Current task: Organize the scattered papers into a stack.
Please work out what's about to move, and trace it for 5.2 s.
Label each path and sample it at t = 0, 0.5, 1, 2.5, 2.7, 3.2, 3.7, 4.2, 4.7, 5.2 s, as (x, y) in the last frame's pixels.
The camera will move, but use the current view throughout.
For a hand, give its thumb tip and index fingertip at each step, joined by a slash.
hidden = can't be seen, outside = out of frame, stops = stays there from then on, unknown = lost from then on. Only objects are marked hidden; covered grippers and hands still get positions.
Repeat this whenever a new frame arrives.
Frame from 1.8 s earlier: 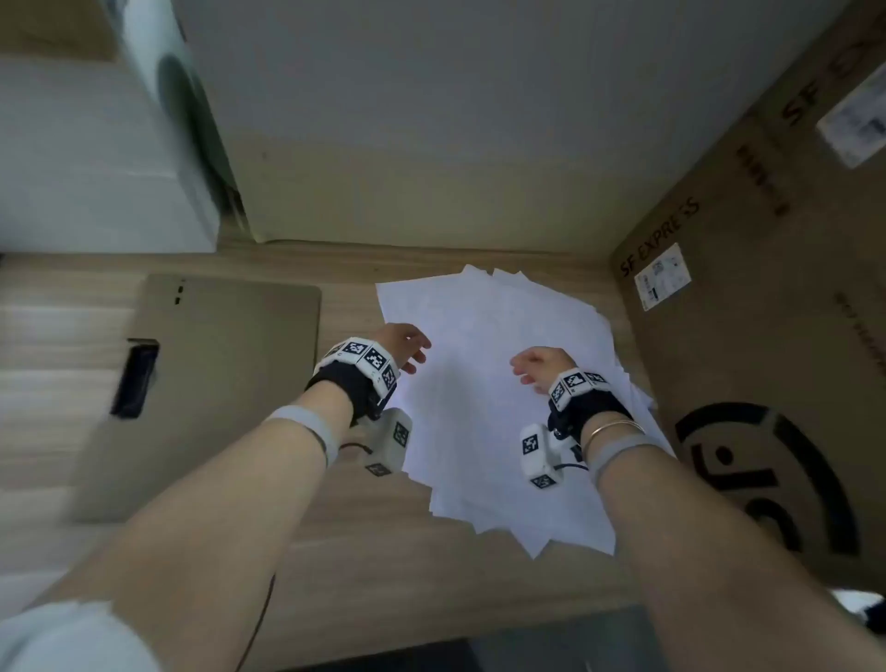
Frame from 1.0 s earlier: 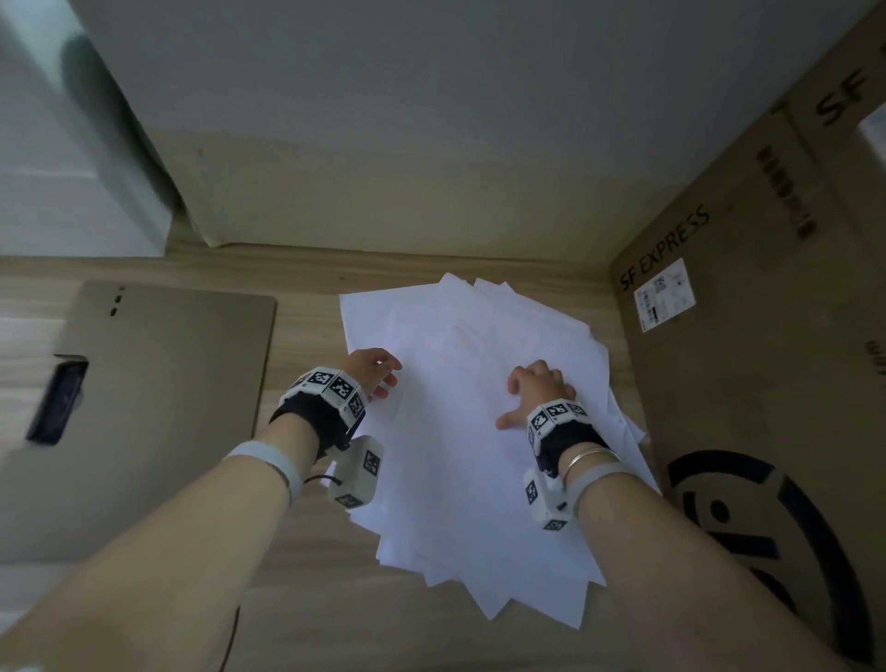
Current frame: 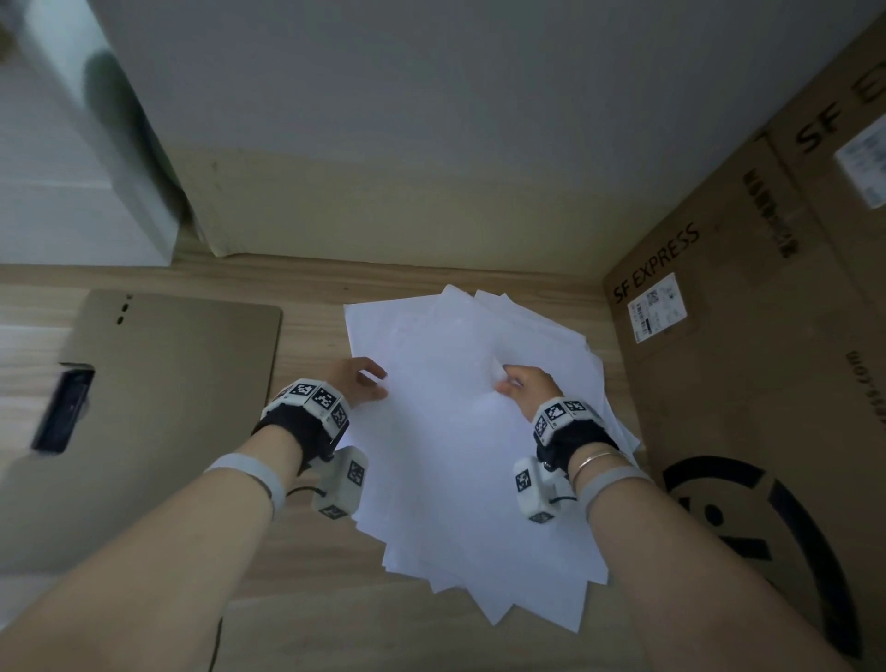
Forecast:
stack of white paper: (443, 443) (440, 447) (428, 440) (368, 404) (369, 410) (370, 410) (376, 414) (366, 409) (365, 409) (347, 413)
white paper sheet: hidden hidden hidden (516, 444) (518, 448) (528, 387) (386, 402) hidden hidden hidden
white paper sheets: hidden hidden hidden hidden hidden hidden hidden hidden (495, 499) (488, 470)
left hand: (384, 393)/(382, 385) (377, 378)/(379, 381) (377, 382)/(383, 388) (314, 388)/(303, 366) (315, 397)/(303, 375) (314, 405)/(300, 385) (334, 396)/(316, 391) (299, 406)/(292, 385) (300, 407)/(293, 386) (278, 412)/(271, 391)
right hand: (499, 384)/(494, 380) (495, 423)/(508, 406) (496, 444)/(500, 387) (532, 433)/(586, 419) (531, 443)/(604, 420) (585, 395)/(582, 401) (443, 396)/(443, 391) (486, 461)/(501, 411) (469, 466)/(488, 414) (500, 414)/(523, 396)

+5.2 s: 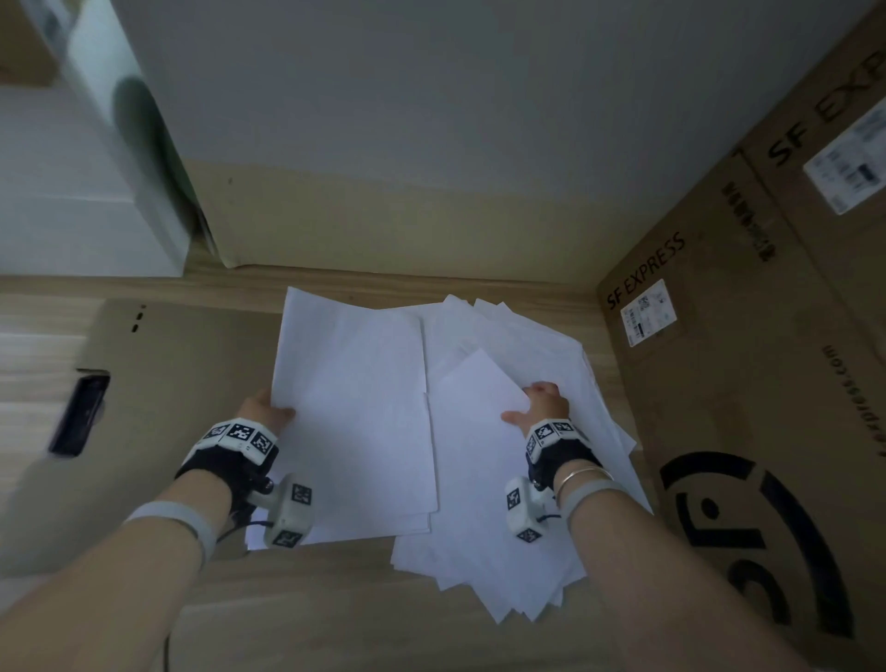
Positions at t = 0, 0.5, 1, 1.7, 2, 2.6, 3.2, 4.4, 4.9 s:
stack of white paper: (352, 420) (354, 426) (348, 435) (344, 454) (349, 440) (357, 437) (362, 435) (346, 437) (338, 438)
white paper sheets: (491, 471) (494, 476) (501, 391) hidden hidden hidden hidden hidden hidden
white paper sheet: hidden hidden hidden hidden (514, 467) (524, 470) (532, 463) (482, 468) (512, 381)
left hand: (288, 415)/(280, 396) (289, 424)/(279, 408) (281, 431)/(271, 417) (284, 441)/(274, 416) (290, 431)/(283, 405) (300, 427)/(294, 406) (306, 426)/(298, 404) (290, 422)/(276, 405) (277, 425)/(268, 409)
right hand: (501, 416)/(523, 399) (505, 424)/(525, 397) (559, 347)/(561, 347) (462, 404)/(462, 390) (552, 433)/(578, 411) (561, 434)/(590, 433) (588, 423)/(602, 403) (482, 438)/(508, 401) (564, 351)/(566, 358)

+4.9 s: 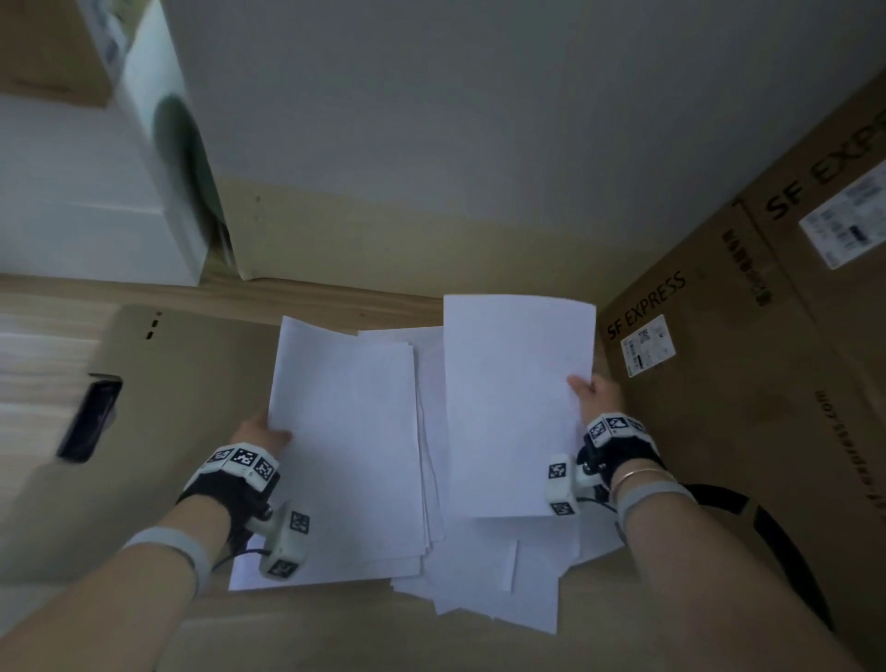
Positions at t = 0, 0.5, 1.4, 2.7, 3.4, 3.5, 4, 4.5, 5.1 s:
stack of white paper: (343, 454) (346, 457) (342, 454) (342, 453) (340, 451) (341, 450) (337, 451) (366, 448) (405, 304)
white paper sheet: (516, 406) (360, 446) hidden hidden hidden hidden hidden hidden hidden
white paper sheets: hidden hidden (467, 458) (526, 442) (521, 431) (522, 429) (413, 417) (373, 445) hidden
left hand: (285, 439)/(276, 422) (306, 419)/(283, 415) (285, 436)/(271, 421) (288, 433)/(276, 414) (288, 436)/(279, 415) (288, 437)/(277, 416) (302, 423)/(287, 411) (316, 414)/(293, 414) (339, 335)/(327, 309)
right hand: (569, 379)/(569, 386) (427, 409)/(422, 398) (504, 425)/(498, 426) (454, 443)/(495, 408) (432, 423)/(472, 387) (440, 431)/(472, 385) (373, 424)/(362, 386) (435, 419)/(456, 404) (463, 333)/(468, 320)

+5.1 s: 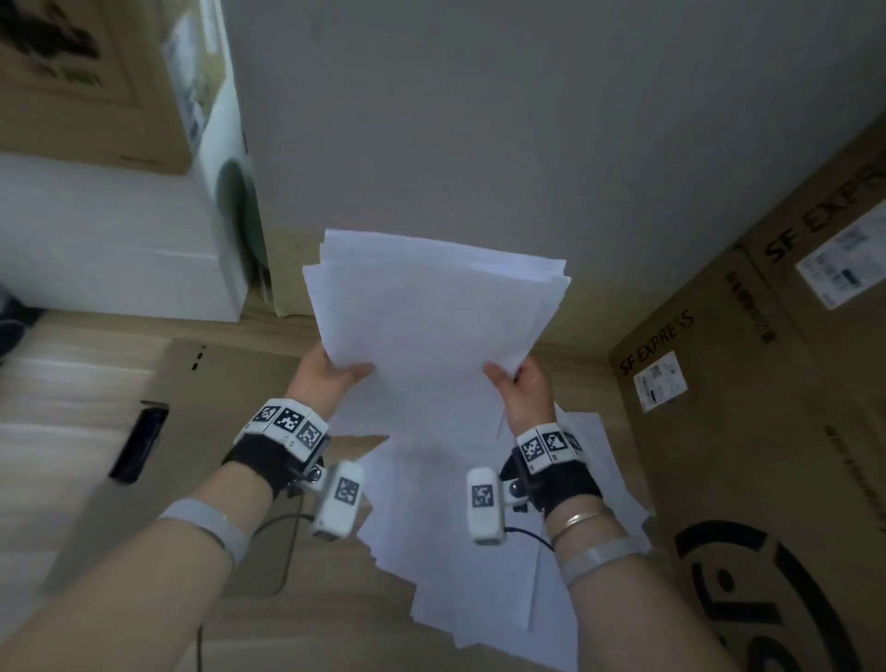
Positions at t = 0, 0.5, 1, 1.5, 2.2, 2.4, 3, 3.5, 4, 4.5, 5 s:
stack of white paper: (429, 339) (430, 361) (423, 380) (398, 413) (353, 475) (352, 475) (354, 480) (370, 478) (366, 478) (362, 480) (359, 482)
white paper sheets: hidden hidden hidden (502, 481) (485, 497) (491, 486) (527, 420) (385, 473) hidden hidden hidden
white paper sheet: hidden hidden hidden hidden hidden hidden hidden (486, 436) (476, 446) (491, 410) (395, 444)
left hand: (370, 368)/(358, 344) (370, 275)/(371, 265) (365, 381)/(358, 375) (345, 414)/(338, 396) (307, 474)/(291, 461) (306, 477)/(291, 464) (307, 480)/(292, 469) (318, 449)/(301, 449) (314, 474)/(298, 460) (315, 472)/(297, 460) (313, 459)/(298, 458)
right hand: (483, 366)/(487, 355) (464, 364)/(483, 344) (447, 403)/(466, 393) (453, 431)/(459, 420) (534, 491)/(539, 494) (562, 475)/(554, 481) (596, 422)/(599, 423) (460, 453)/(453, 443) (490, 460)/(533, 434) (557, 434)/(553, 439) (458, 462)/(458, 466)

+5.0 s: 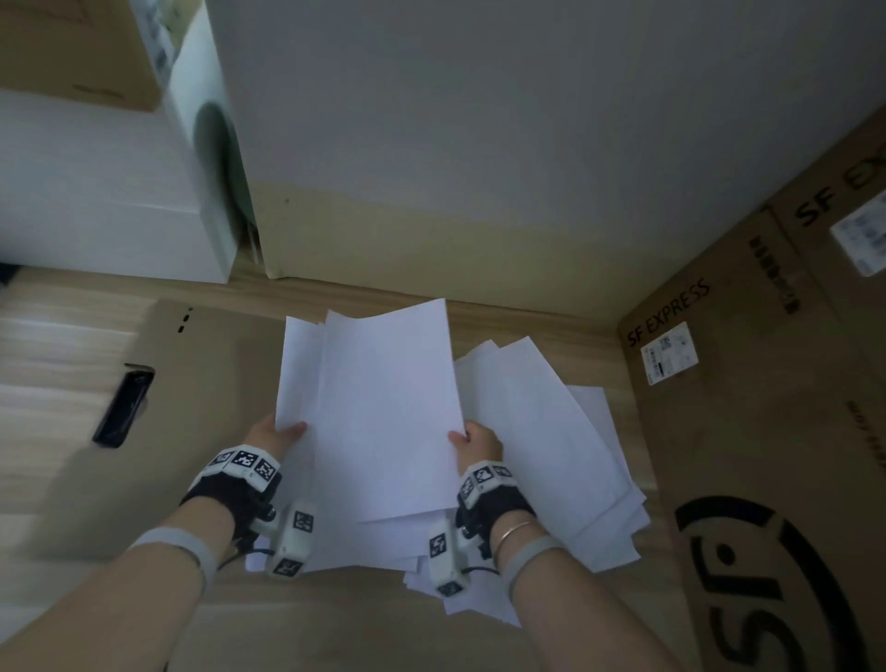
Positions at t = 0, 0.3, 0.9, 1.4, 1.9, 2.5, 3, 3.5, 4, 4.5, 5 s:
stack of white paper: (353, 450) (365, 442) (367, 445) (372, 446) (373, 441) (363, 434) (366, 435) (357, 436) (361, 452) stops
white paper sheet: (390, 413) (369, 428) hidden hidden hidden hidden hidden hidden hidden hidden hidden
white paper sheet: (540, 436) (540, 436) (483, 430) (386, 436) hidden hidden hidden hidden hidden hidden hidden
white paper sheets: hidden hidden hidden hidden (526, 476) (526, 476) (519, 471) (520, 495) (518, 518) (523, 516) (507, 453)
left hand: (305, 426)/(290, 425) (313, 431)/(298, 420) (315, 434)/(302, 419) (326, 446)/(315, 424) (327, 436)/(315, 424) (315, 432)/(305, 419) (317, 432)/(305, 418) (307, 437)/(293, 423) (313, 450)/(301, 433) stops
right hand: (455, 432)/(456, 436) (442, 430)/(445, 429) (520, 421)/(512, 424) (360, 403)/(377, 388) (457, 412)/(451, 429) (505, 427)/(501, 381) (533, 403)/(528, 391) (565, 456)/(578, 457) (531, 481)/(587, 474) (558, 474)/(575, 472) (561, 414)/(559, 405)

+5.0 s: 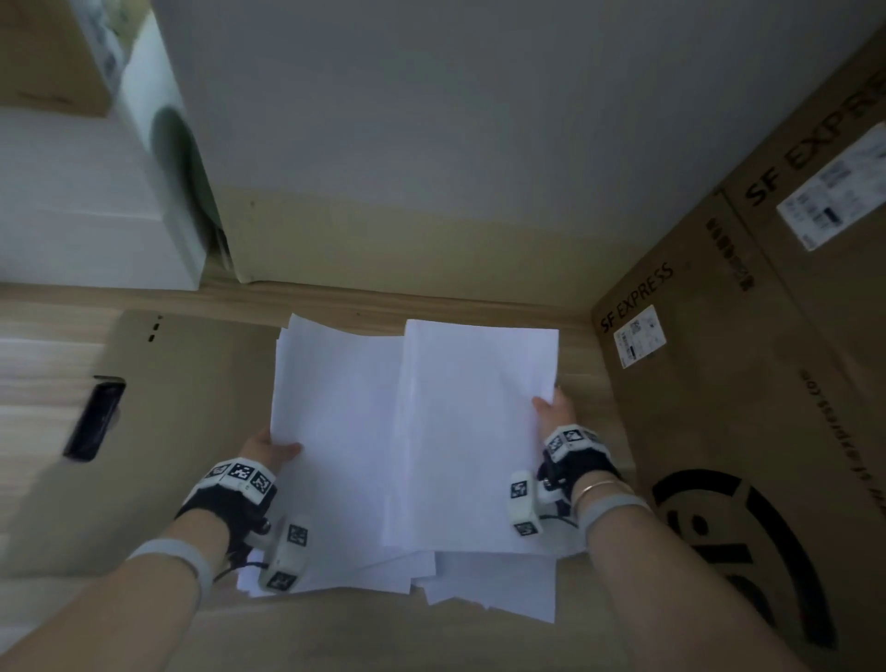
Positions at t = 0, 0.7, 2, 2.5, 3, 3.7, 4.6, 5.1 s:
stack of white paper: (343, 454) (381, 388) (385, 348) (382, 343) (293, 363) (277, 400) (284, 402) (297, 418)
white paper sheet: hidden hidden (415, 466) (415, 466) (415, 466) (413, 427) (435, 386) (380, 387)
left hand: (298, 452)/(284, 441) (320, 409)/(309, 379) (327, 353)/(322, 343) (333, 384)/(318, 368) (237, 383)/(211, 390) (222, 419)/(178, 426) (233, 421)/(189, 426) (284, 429)/(257, 432)
right hand: (537, 400)/(536, 392) (428, 380)/(457, 360) (417, 365)/(436, 345) (409, 383)/(428, 373) (431, 406)/(415, 382) (424, 421)/(413, 396) (477, 344)/(477, 345) (459, 361)/(453, 357)

